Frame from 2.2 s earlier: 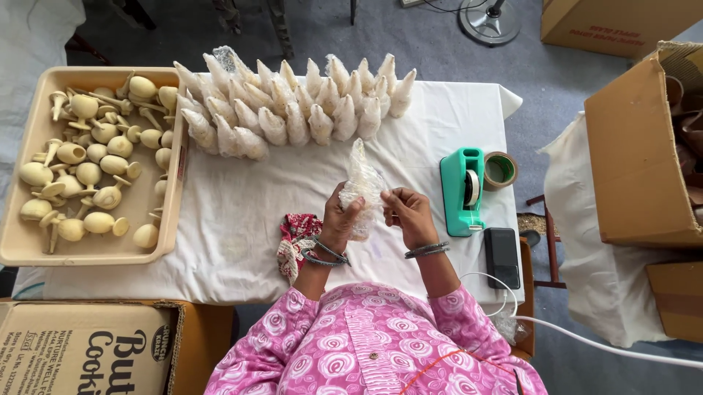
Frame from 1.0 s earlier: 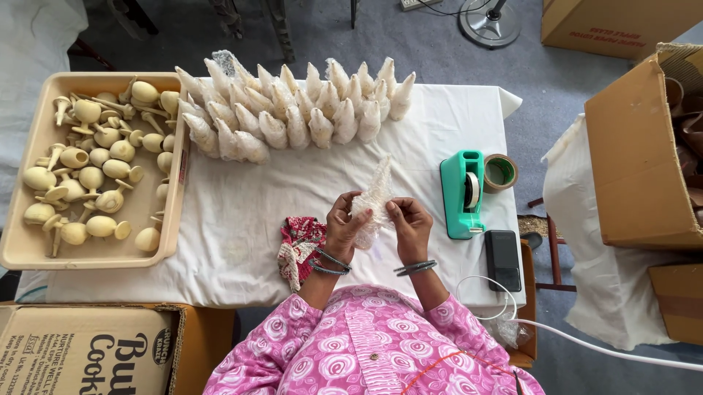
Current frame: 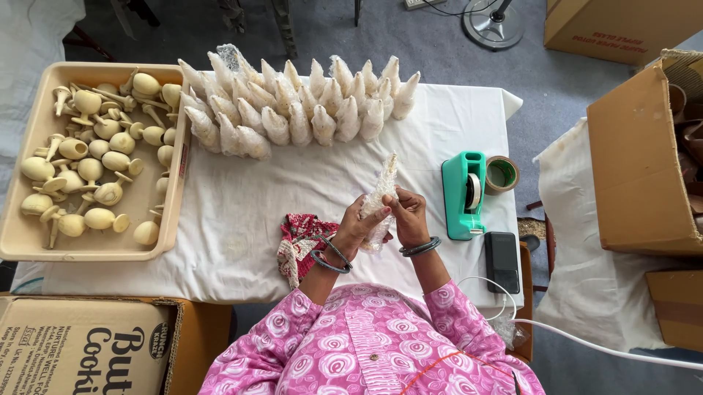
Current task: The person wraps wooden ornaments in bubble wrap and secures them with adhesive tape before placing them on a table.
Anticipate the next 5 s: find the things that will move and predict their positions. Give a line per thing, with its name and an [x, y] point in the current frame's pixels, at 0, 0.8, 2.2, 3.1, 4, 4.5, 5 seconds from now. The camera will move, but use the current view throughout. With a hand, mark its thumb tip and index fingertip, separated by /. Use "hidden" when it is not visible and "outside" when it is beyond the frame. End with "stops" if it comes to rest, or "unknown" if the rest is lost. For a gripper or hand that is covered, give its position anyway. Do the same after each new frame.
bubble-wrapped wooden ornament: [379, 204] [379, 197] [387, 217] [379, 208] stops
left hand: [387, 210]/[386, 199] [390, 218]/[378, 186] [398, 233]/[380, 182] [386, 224]/[383, 193] [378, 218]/[381, 196] [377, 205]/[381, 192] [378, 206]/[382, 196]
right hand: [386, 197]/[382, 201] [380, 192]/[381, 175] [413, 164]/[412, 187] [397, 210]/[394, 201] [390, 222]/[395, 222] [480, 213]/[478, 214] [473, 215]/[473, 216]

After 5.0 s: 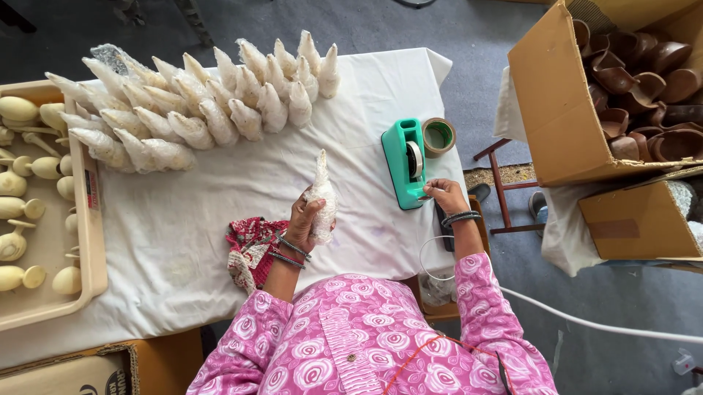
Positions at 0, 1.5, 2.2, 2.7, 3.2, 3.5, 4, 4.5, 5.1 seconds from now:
bubble-wrapped wooden ornament: [322, 200] [331, 204] [335, 210] [325, 195] [330, 185] [324, 193] [316, 191] [324, 190] [324, 191]
left hand: [324, 200]/[327, 188] [334, 210]/[336, 188] [328, 214]/[345, 190] [326, 200]/[323, 177] [296, 188]/[314, 168] [317, 195]/[326, 188] [318, 192]/[324, 188] [323, 199]/[324, 184] [336, 208]/[325, 185]
right hand: [425, 185]/[425, 186] [367, 205]/[367, 206] [346, 207]/[353, 207] [346, 220]/[353, 204] [337, 221]/[352, 187] [343, 224]/[343, 197] [337, 210]/[348, 205] [345, 212]/[342, 199] [344, 213]/[346, 212]

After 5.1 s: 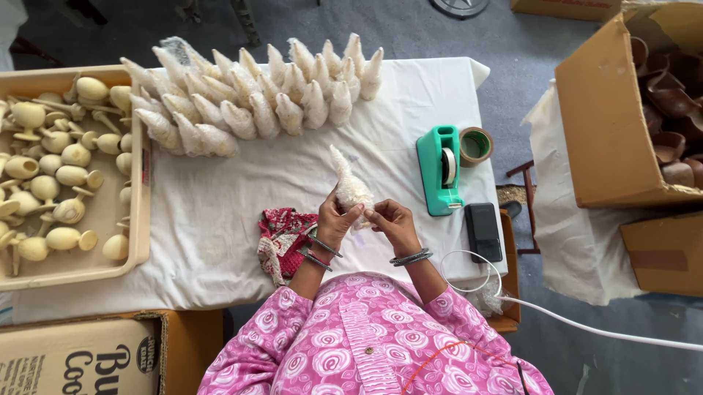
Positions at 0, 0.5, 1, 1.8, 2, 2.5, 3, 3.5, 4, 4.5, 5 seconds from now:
bubble-wrapped wooden ornament: [351, 189] [353, 191] [350, 192] [350, 191] [351, 191] [353, 193] [354, 194] [352, 191] [354, 195] [361, 200] [362, 199]
left hand: [362, 205]/[354, 182] [362, 204]/[358, 188] [357, 204]/[352, 188] [357, 204]/[354, 188] [358, 205]/[354, 189] [359, 206]/[355, 190] [362, 208]/[358, 190] [361, 208]/[356, 186] [364, 213]/[359, 192] [359, 218]/[365, 200] [361, 221]/[367, 195]
right hand: [369, 212]/[371, 212] [468, 195]/[467, 196] [453, 196]/[451, 198] [459, 203]/[459, 205] [458, 210]/[458, 211] [452, 212]/[454, 213] [456, 211]/[460, 212] [455, 228]/[457, 229] [371, 212]/[377, 211] [373, 217]/[386, 216] [389, 207]/[390, 190]

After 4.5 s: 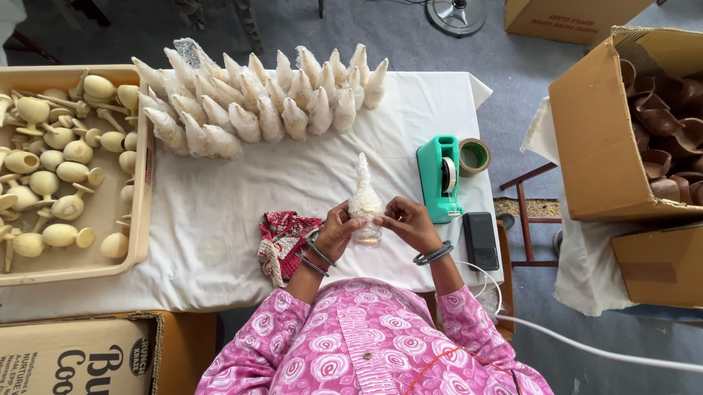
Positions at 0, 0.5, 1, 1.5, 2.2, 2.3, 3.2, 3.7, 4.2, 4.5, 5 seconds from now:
bubble-wrapped wooden ornament: [365, 203] [366, 202] [368, 212] [381, 210] [376, 204] [376, 204] [374, 201] [358, 204] [356, 205] [361, 207] [351, 200]
left hand: [363, 220]/[369, 203] [364, 223]/[370, 198] [365, 237]/[368, 199] [364, 218]/[361, 194] [376, 228]/[369, 201] [375, 228]/[369, 201] [366, 220]/[368, 207] [349, 206]/[363, 206] [342, 201]/[363, 198] [349, 202]/[368, 197] [334, 194]/[358, 192]
right hand: [376, 219]/[389, 220] [392, 210]/[394, 194] [397, 203]/[402, 181] [389, 193]/[389, 187] [376, 214]/[387, 181] [381, 205]/[386, 181] [372, 222]/[379, 195] [382, 202]/[380, 189] [370, 208]/[365, 189] [373, 203]/[364, 190] [363, 212]/[371, 182]

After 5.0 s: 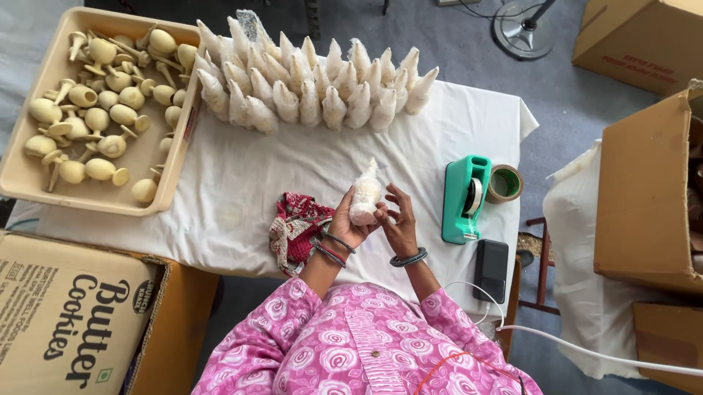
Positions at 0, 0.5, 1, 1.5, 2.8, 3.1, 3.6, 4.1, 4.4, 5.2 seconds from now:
bubble-wrapped wooden ornament: [366, 195] [357, 190] [363, 187] [352, 181] [339, 174] [340, 170] [347, 179] [351, 177] [346, 172] [371, 181]
left hand: [351, 186]/[375, 190] [344, 180]/[362, 188] [353, 181]/[368, 189] [351, 177]/[360, 180] [356, 185]/[351, 181] [363, 187]/[351, 180] [360, 185]/[361, 183] [367, 195]/[359, 183] [362, 195]/[354, 182] [368, 208]/[348, 166]
right hand: [374, 209]/[390, 183] [369, 204]/[383, 182] [358, 202]/[380, 172] [370, 203]/[378, 190] [351, 204]/[356, 194] [349, 208]/[358, 189] [352, 204]/[367, 183] [359, 199]/[370, 196] [349, 208]/[361, 195] [358, 194]/[371, 179]

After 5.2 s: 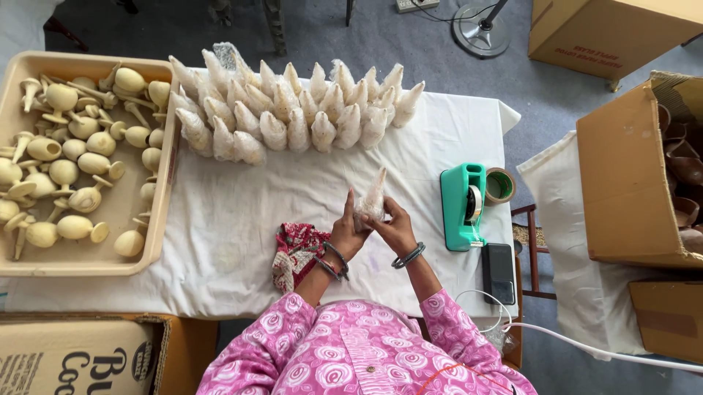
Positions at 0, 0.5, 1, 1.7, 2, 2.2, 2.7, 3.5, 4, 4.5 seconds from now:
bubble-wrapped wooden ornament: [371, 201] [416, 147] [409, 130] [407, 131] [407, 131] [407, 132] [408, 130] [408, 135] [398, 134] [398, 134]
left hand: [372, 227]/[346, 188] [351, 246]/[344, 232] [342, 250]/[344, 244] [341, 250]/[344, 244] [341, 249]/[344, 244] [342, 249]/[344, 243] [341, 249]/[344, 243] [342, 251]/[344, 246] [338, 250]/[341, 243] [281, 232]/[287, 237]
right hand: [363, 217]/[371, 199] [402, 156]/[421, 144] [396, 144]/[416, 133] [392, 151]/[413, 137] [392, 151]/[412, 136] [394, 155]/[417, 130] [394, 142]/[417, 132] [396, 157]/[408, 145] [393, 179]/[407, 163] [309, 276]/[306, 235]

